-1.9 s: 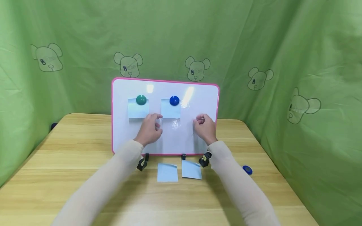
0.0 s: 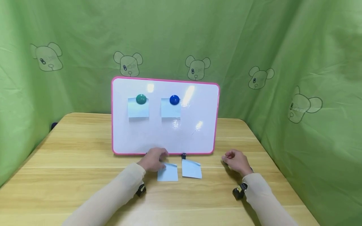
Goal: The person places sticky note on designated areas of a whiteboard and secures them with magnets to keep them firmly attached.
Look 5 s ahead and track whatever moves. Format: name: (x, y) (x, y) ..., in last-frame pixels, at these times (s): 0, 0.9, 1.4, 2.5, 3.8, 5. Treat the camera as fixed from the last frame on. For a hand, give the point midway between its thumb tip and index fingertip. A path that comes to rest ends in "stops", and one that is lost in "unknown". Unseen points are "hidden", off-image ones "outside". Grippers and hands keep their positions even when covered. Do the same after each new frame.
light blue sticky note: (168, 173) (168, 172) (169, 170) (173, 158) (177, 148) (183, 140)
round green magnet: (226, 159) (227, 159) hidden (228, 154) (223, 144) (218, 136)
left hand: (176, 162) (175, 170) (174, 166) (178, 155) (182, 145) (188, 139)
right hand: (232, 156) (233, 158) (234, 158) (236, 151) (232, 142) (226, 134)

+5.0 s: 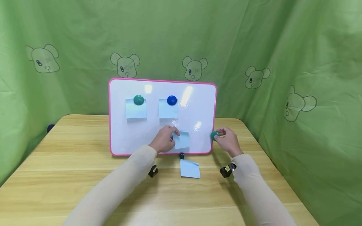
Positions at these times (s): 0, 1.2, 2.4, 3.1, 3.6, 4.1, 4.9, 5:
light blue sticky note: (181, 140) (192, 126) (195, 111) (195, 112) (195, 111) (195, 111) stops
round green magnet: (215, 136) (209, 126) (202, 109) (200, 103) stops
left hand: (186, 139) (196, 124) (199, 110) (201, 110) (201, 110) (201, 111) (200, 114) (201, 116)
right hand: (224, 134) (219, 124) (213, 108) (211, 103) (210, 103) (211, 104) (215, 106) (216, 107)

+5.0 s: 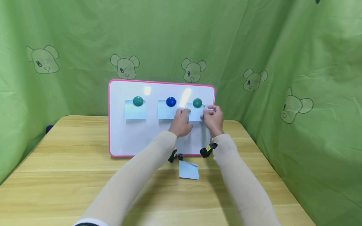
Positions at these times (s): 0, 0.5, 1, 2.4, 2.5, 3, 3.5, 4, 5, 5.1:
light blue sticky note: (189, 170) (189, 170) (189, 170) (191, 169) (191, 169) (190, 169) (192, 169) (190, 165) (178, 154) (175, 153)
round blue magnet: (245, 170) (245, 170) (245, 170) (245, 170) (245, 170) (240, 166) (239, 165) (239, 166) (220, 148) (217, 146)
left hand: (199, 117) (202, 125) (199, 138) (194, 166) (194, 168) (192, 172) (193, 168) (190, 161) (181, 151) (180, 149)
right hand: (215, 109) (223, 115) (234, 126) (247, 163) (246, 164) (245, 165) (244, 164) (247, 161) (228, 144) (225, 142)

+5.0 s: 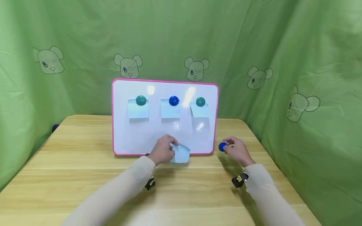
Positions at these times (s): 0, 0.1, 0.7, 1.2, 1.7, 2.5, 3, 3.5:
light blue sticky note: (180, 153) (178, 152) (167, 148) (156, 145) (146, 143) (141, 141) stops
round blue magnet: (223, 147) (220, 145) (201, 138) (187, 135) (174, 135) (156, 135) (144, 137) (142, 134)
left hand: (184, 150) (183, 148) (170, 144) (159, 142) (148, 141) (144, 139) stops
right hand: (232, 143) (229, 142) (211, 136) (197, 134) (186, 136) (168, 137) (156, 138) (154, 134)

